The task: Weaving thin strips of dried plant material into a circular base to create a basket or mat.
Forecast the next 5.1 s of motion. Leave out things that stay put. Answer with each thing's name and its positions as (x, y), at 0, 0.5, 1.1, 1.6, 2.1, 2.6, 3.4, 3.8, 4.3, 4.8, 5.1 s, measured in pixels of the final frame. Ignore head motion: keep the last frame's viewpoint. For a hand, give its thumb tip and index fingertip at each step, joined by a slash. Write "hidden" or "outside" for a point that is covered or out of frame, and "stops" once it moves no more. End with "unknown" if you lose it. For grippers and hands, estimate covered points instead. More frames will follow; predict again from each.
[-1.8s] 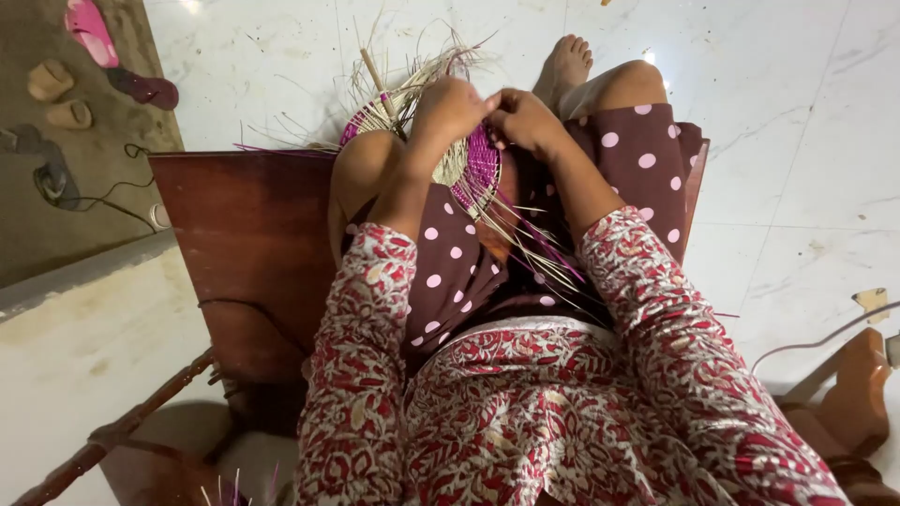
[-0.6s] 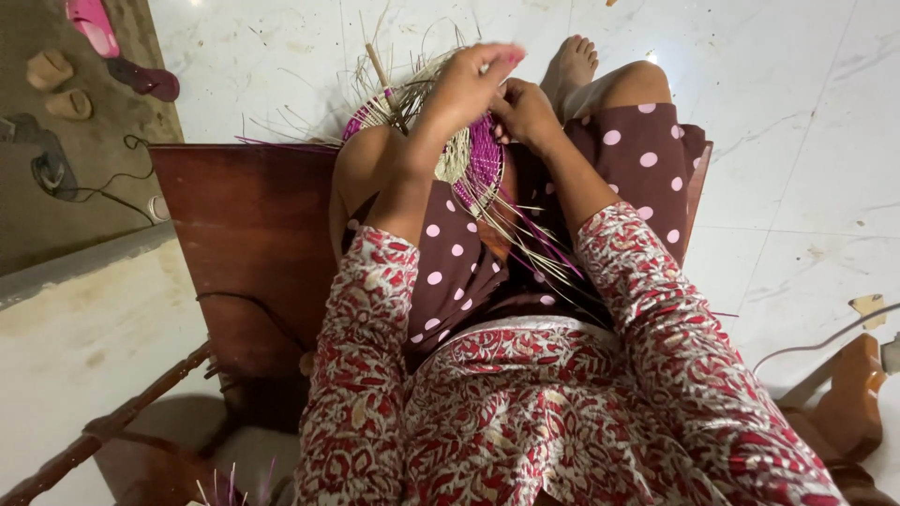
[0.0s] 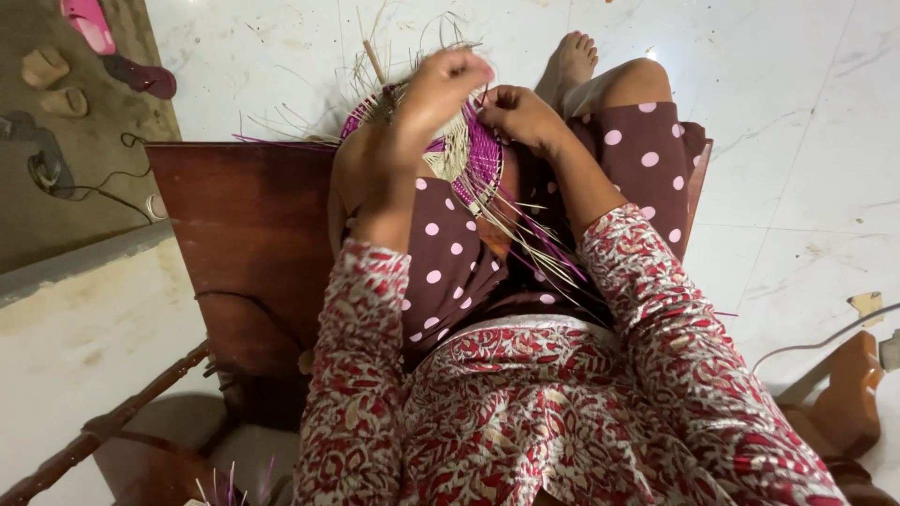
purple and cream woven straw base: (447, 148) (444, 139) (437, 143) (423, 145) (439, 128) (447, 132) (448, 135) (449, 130) (447, 132) (432, 133) (431, 134)
left hand: (487, 73)/(491, 78) (405, 87)/(395, 63) (430, 141)/(431, 135) (400, 133)/(403, 127) (429, 135)/(433, 133) (429, 140)/(430, 137) (427, 143)/(434, 144) (426, 145)/(433, 145) (425, 149)/(435, 158) (389, 177)/(388, 191) (372, 169)/(371, 180)
right hand: (479, 119)/(481, 114) (476, 121)/(479, 113) (466, 113)/(458, 103) (438, 111)/(440, 108) (457, 124)/(451, 119) (455, 107)/(466, 122) (503, 50)/(501, 70) (494, 114)/(488, 100) (499, 115)/(497, 110) (457, 141)/(445, 138) (453, 149)/(434, 140)

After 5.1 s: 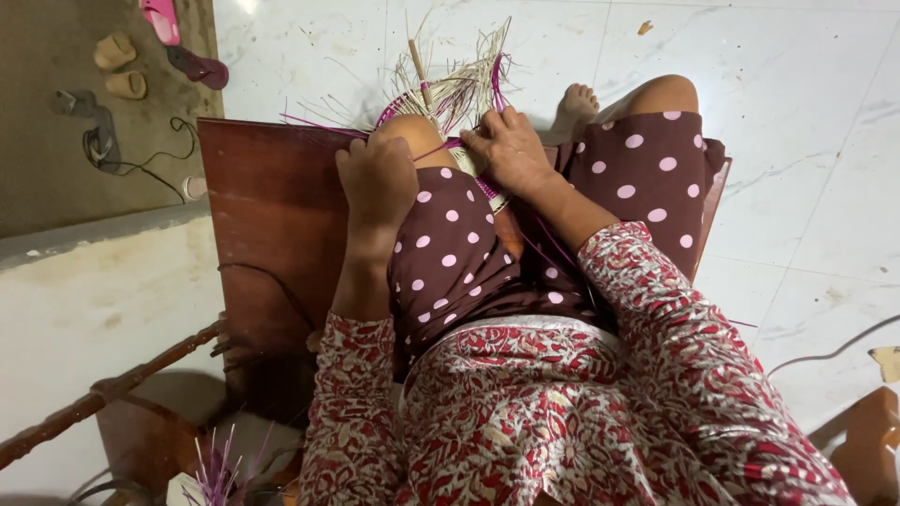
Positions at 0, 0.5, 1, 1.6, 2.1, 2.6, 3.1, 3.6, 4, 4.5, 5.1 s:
left hand: (401, 154)/(398, 165) (420, 115)/(424, 129) (365, 135)/(350, 117) (363, 196)/(369, 188) (448, 101)/(443, 122) (463, 115)/(461, 125) (448, 93)/(463, 93) (454, 123)/(454, 127) (455, 120)/(453, 127) (445, 122)/(464, 103) (467, 115)/(468, 120)
right hand: (477, 147)/(461, 137) (478, 163)/(447, 142) (490, 172)/(443, 149) (488, 165)/(453, 143) (519, 128)/(516, 129) (517, 133)/(517, 129) (466, 107)/(466, 116) (474, 133)/(494, 140) (475, 133)/(488, 137) (460, 94)/(461, 103) (474, 115)/(485, 118)

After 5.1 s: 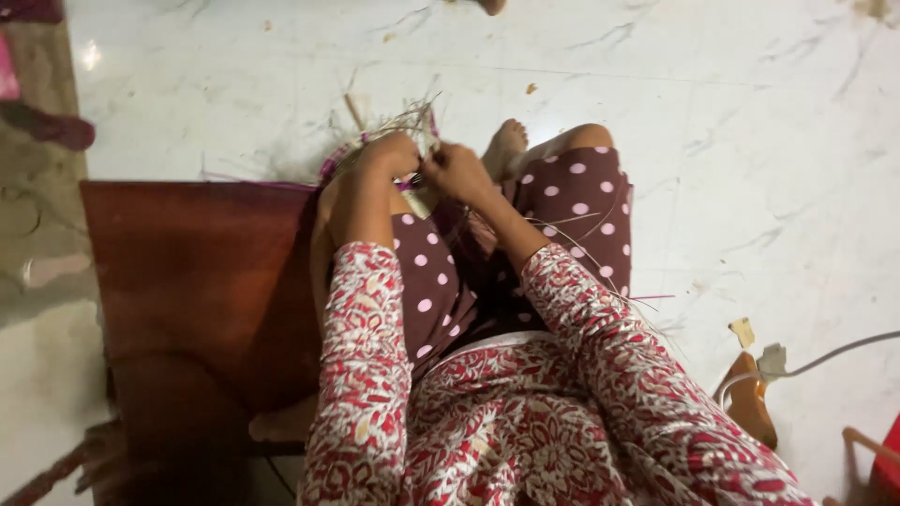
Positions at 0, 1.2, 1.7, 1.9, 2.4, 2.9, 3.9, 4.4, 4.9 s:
left hand: (412, 161)/(410, 167) (415, 165)/(411, 172) (416, 164)/(414, 171) (422, 168)/(418, 173) (420, 162)/(417, 169) (410, 160)/(416, 162) (422, 163)/(416, 174) (414, 169)/(410, 172) (423, 182)/(411, 174)
right hand: (424, 160)/(431, 164) (415, 145)/(416, 141) (428, 159)/(437, 162) (425, 200)/(432, 199) (434, 182)/(448, 185) (416, 145)/(423, 160) (427, 188)/(444, 194) (431, 174)/(450, 187) (441, 178)/(462, 194)

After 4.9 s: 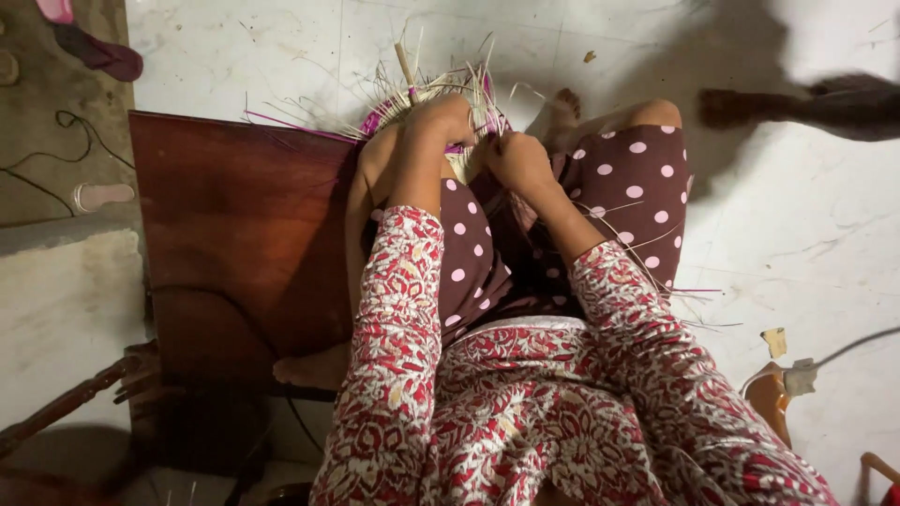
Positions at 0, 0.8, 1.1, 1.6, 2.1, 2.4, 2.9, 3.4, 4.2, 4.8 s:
left hand: (471, 146)/(459, 135) (462, 127)/(457, 131) (453, 123)/(455, 133) (460, 126)/(457, 131) (458, 126)/(456, 130) (457, 127)/(460, 134) (465, 133)/(460, 136) (464, 123)/(459, 137) (464, 130)/(464, 136) (470, 133)/(470, 137)
right hand: (489, 144)/(509, 164) (482, 137)/(496, 147) (478, 136)/(496, 144) (486, 136)/(491, 134) (479, 144)/(494, 158) (474, 112)/(475, 128) (487, 137)/(499, 149) (479, 152)/(485, 159) (486, 130)/(487, 147) (484, 120)/(499, 125)

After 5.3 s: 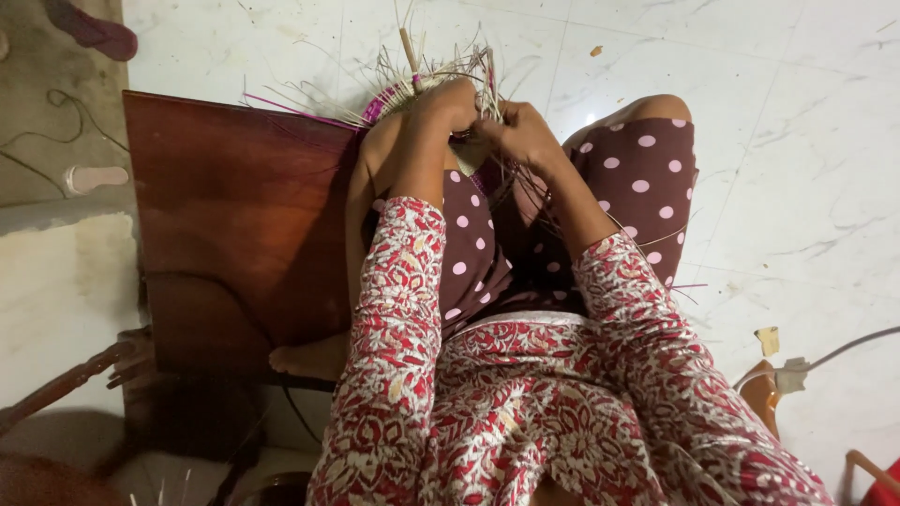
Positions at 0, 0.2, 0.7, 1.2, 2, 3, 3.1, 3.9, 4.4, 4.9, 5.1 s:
right hand: (476, 120)/(476, 130) (471, 133)/(494, 141) (496, 108)/(497, 120) (491, 106)/(504, 113) (488, 128)/(507, 152) (502, 129)/(521, 148) (501, 128)/(521, 145) (496, 110)/(512, 118) (477, 134)/(486, 151) (488, 133)/(509, 152) (495, 113)/(498, 125)

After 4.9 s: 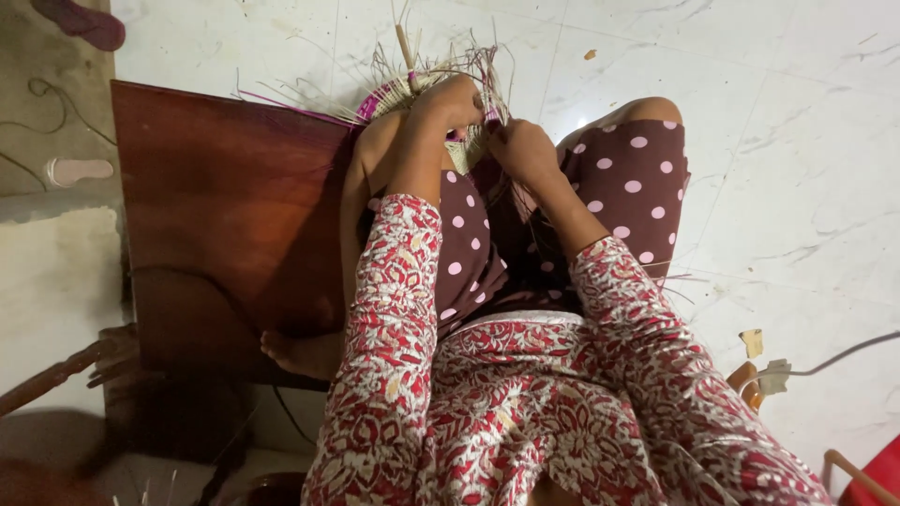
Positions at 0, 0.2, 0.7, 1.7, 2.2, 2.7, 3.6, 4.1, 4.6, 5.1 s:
right hand: (485, 132)/(506, 152) (492, 113)/(495, 124) (493, 104)/(510, 118) (475, 125)/(478, 146) (489, 137)/(503, 152) (498, 123)/(499, 140) (500, 101)/(503, 102) (484, 116)/(481, 134) (505, 136)/(521, 149) (486, 96)/(486, 106)

